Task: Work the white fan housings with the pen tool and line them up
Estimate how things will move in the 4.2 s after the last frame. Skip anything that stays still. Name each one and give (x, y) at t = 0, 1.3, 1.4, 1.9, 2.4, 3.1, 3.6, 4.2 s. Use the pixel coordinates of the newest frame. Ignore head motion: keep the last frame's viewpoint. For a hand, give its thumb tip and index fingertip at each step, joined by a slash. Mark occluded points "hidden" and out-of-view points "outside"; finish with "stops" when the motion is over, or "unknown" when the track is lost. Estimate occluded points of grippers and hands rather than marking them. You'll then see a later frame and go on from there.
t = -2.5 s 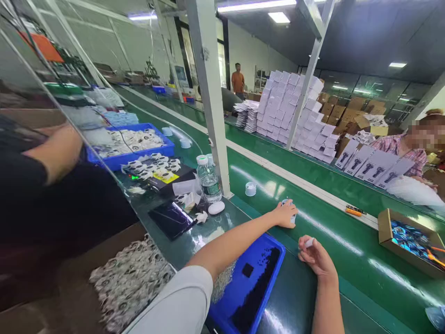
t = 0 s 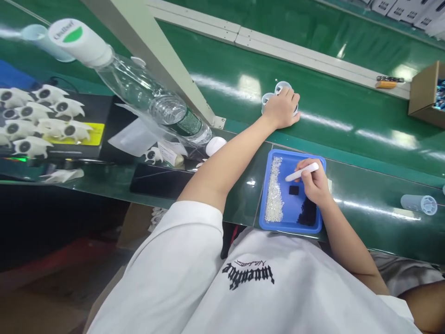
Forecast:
white pen tool: (302, 172) (336, 184) (333, 179) (322, 169) (312, 170) (336, 195) (331, 219) (325, 220)
white fan housing: (294, 108) (293, 123) (293, 123) (290, 105) (259, 159) (233, 219) hidden hidden
white fan housing: (283, 90) (288, 100) (283, 100) (273, 82) (252, 128) (254, 149) stops
white fan housing: (268, 100) (267, 108) (267, 108) (249, 122) (231, 138) (232, 145) (233, 150) (233, 150)
left hand: (297, 114)/(296, 102) (294, 127)/(296, 113) (293, 126)/(293, 112) (291, 110)/(286, 95) (269, 156)/(263, 142) (254, 169)/(252, 159) (265, 159)/(266, 169) (270, 179)/(268, 177)
right hand: (303, 171)/(299, 169) (338, 182)/(335, 179) (334, 178)/(331, 176) (319, 165)/(317, 168) (304, 167)/(307, 169) (345, 196)/(336, 188) (328, 226)/(341, 225) (320, 227)/(331, 224)

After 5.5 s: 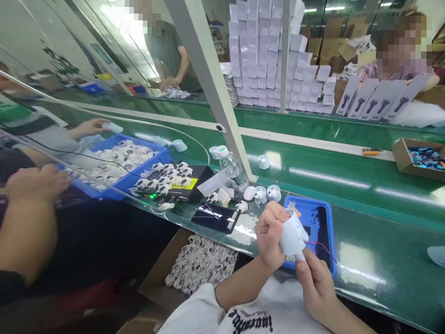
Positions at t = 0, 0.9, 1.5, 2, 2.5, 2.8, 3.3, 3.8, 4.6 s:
white pen tool: (301, 257) (314, 209) (308, 206) (319, 209) (323, 214) (322, 215) (316, 229) (312, 232) hidden
white fan housing: (293, 236) (302, 167) (303, 176) stops
white fan housing: (264, 161) (264, 161) (278, 162) (271, 157) (255, 191) (259, 201) (272, 210) (271, 217) (291, 213)
left hand: (277, 224)/(278, 237) (302, 178)/(300, 164) (279, 163)/(279, 161) (262, 143)/(269, 147) (247, 185)/(249, 187) (256, 195)/(259, 192) (273, 200)/(276, 199) (277, 205)/(275, 209) (304, 219)/(294, 210)
right hand: (297, 264)/(285, 253) (313, 213)/(314, 211) (307, 205)/(307, 205) (313, 208)/(315, 211) (319, 212)/(320, 213) (319, 213)/(320, 213) (319, 238)/(320, 229) (310, 238)/(312, 229) (303, 230)/(303, 249)

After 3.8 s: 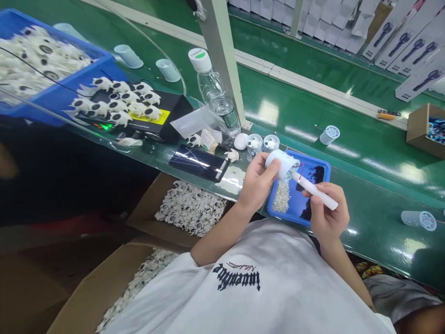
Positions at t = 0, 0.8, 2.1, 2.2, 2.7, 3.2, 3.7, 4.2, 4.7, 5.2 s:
white pen tool: (315, 191) hidden (322, 170) (325, 172) (322, 173) (324, 174) (315, 177) (324, 179) (327, 180) (332, 183)
white fan housing: (271, 144) (271, 144) (279, 127) (282, 115) (279, 115) (292, 141) (284, 147) (290, 152) (300, 154) (306, 156)
white fan housing: (282, 166) (310, 167) (354, 150) stops
left hand: (282, 157)/(276, 163) (318, 176)/(305, 164) (282, 135)/(286, 120) (286, 126)/(286, 105) (278, 111)/(269, 109) (282, 132)/(283, 136) (275, 137)/(277, 139) (283, 141)/(282, 146) (295, 146)/(288, 152) (300, 147)/(291, 155)
right hand: (311, 197)/(315, 189) (307, 188)/(300, 206) (316, 165)/(318, 170) (322, 167)/(323, 172) (319, 170)/(319, 174) (319, 174)/(319, 174) (309, 175)/(310, 177) (321, 180)/(322, 176) (325, 185)/(330, 180) (328, 187)/(334, 181)

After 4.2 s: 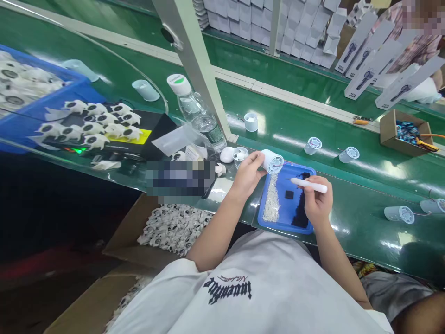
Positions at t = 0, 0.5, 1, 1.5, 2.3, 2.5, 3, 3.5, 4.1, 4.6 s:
white pen tool: (309, 185) (310, 185) (314, 189) (282, 199) (301, 191) (305, 188) (316, 183) (314, 173) (297, 167) (305, 168)
white fan housing: (272, 162) (279, 165) (282, 168) (278, 177) (307, 194) (318, 200) (327, 161) (300, 143) (334, 153) (334, 153)
white fan housing: (251, 122) (251, 122) (251, 122) (251, 122) (251, 122) (251, 122) (251, 122) (251, 122) (291, 117) (292, 99)
left hand: (267, 151)/(266, 156) (277, 156)/(272, 162) (282, 157)/(275, 164) (269, 158)/(264, 179) unknown
right hand: (305, 185)/(306, 181) (308, 190)/(312, 185) (311, 192)/(316, 186) (282, 203)/(275, 209) (287, 235)/(266, 223) (291, 221)/(273, 217) (315, 185)/(298, 184) (308, 170)/(309, 173) (296, 167)/(295, 166) (299, 168)/(300, 169)

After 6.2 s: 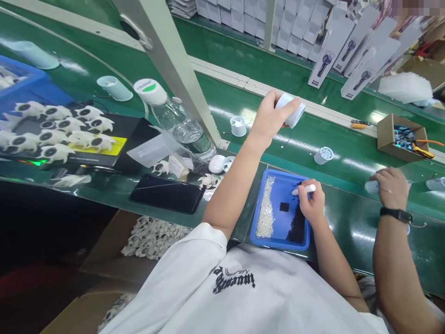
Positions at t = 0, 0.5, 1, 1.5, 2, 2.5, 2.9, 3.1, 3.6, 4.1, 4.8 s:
white pen tool: (305, 189) (317, 185) (331, 179) (331, 182) (313, 180) (321, 183) (328, 184) (333, 185) (309, 181) (307, 184) (292, 180)
white fan housing: (291, 109) (368, 137) (395, 154) (391, 157) hidden (380, 185) (376, 184) (375, 162) (329, 136) (303, 151) (309, 154)
white fan housing: (238, 125) (238, 125) (238, 125) (238, 125) (238, 125) (238, 125) (238, 125) (238, 125) (238, 125) (238, 125) (286, 130)
left hand: (297, 99)/(289, 104) (320, 132)/(315, 131) (326, 146)/(319, 144) (327, 148)/(317, 147) (335, 139)/(311, 154) (366, 174)/(331, 193) (358, 170)/(330, 183) (363, 165)/(341, 159) (319, 144)/(306, 135) (297, 159)/(309, 149) (285, 135)/(292, 119)

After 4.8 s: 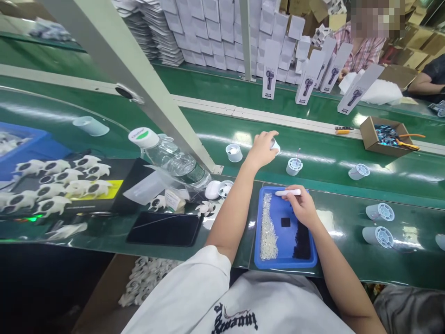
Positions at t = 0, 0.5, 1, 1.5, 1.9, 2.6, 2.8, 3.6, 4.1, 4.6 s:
white pen tool: (288, 192) (294, 193) (296, 195) (296, 197) (303, 191) (301, 191) (301, 190) (299, 214) (328, 196) (330, 193)
white fan housing: (274, 146) (268, 146) (263, 147) (260, 148) (263, 145) (267, 138) (276, 138) hidden hidden (372, 156)
left hand: (274, 150)/(278, 135) (277, 147)/(285, 135) (277, 148)/(284, 137) (278, 148)/(285, 135) (283, 141)/(280, 121) (276, 117)/(279, 123) (274, 116)/(281, 125) (293, 118)/(287, 133) (308, 136)/(301, 145) (319, 153)/(312, 158)
right hand: (286, 192)/(286, 191) (292, 191)/(292, 193) (292, 193)/(294, 198) (292, 193)/(294, 198) (302, 188)/(302, 192) (298, 190)/(298, 193) (298, 189)/(298, 193) (289, 212)/(290, 214) (328, 204)/(331, 198) (329, 200)/(332, 193)

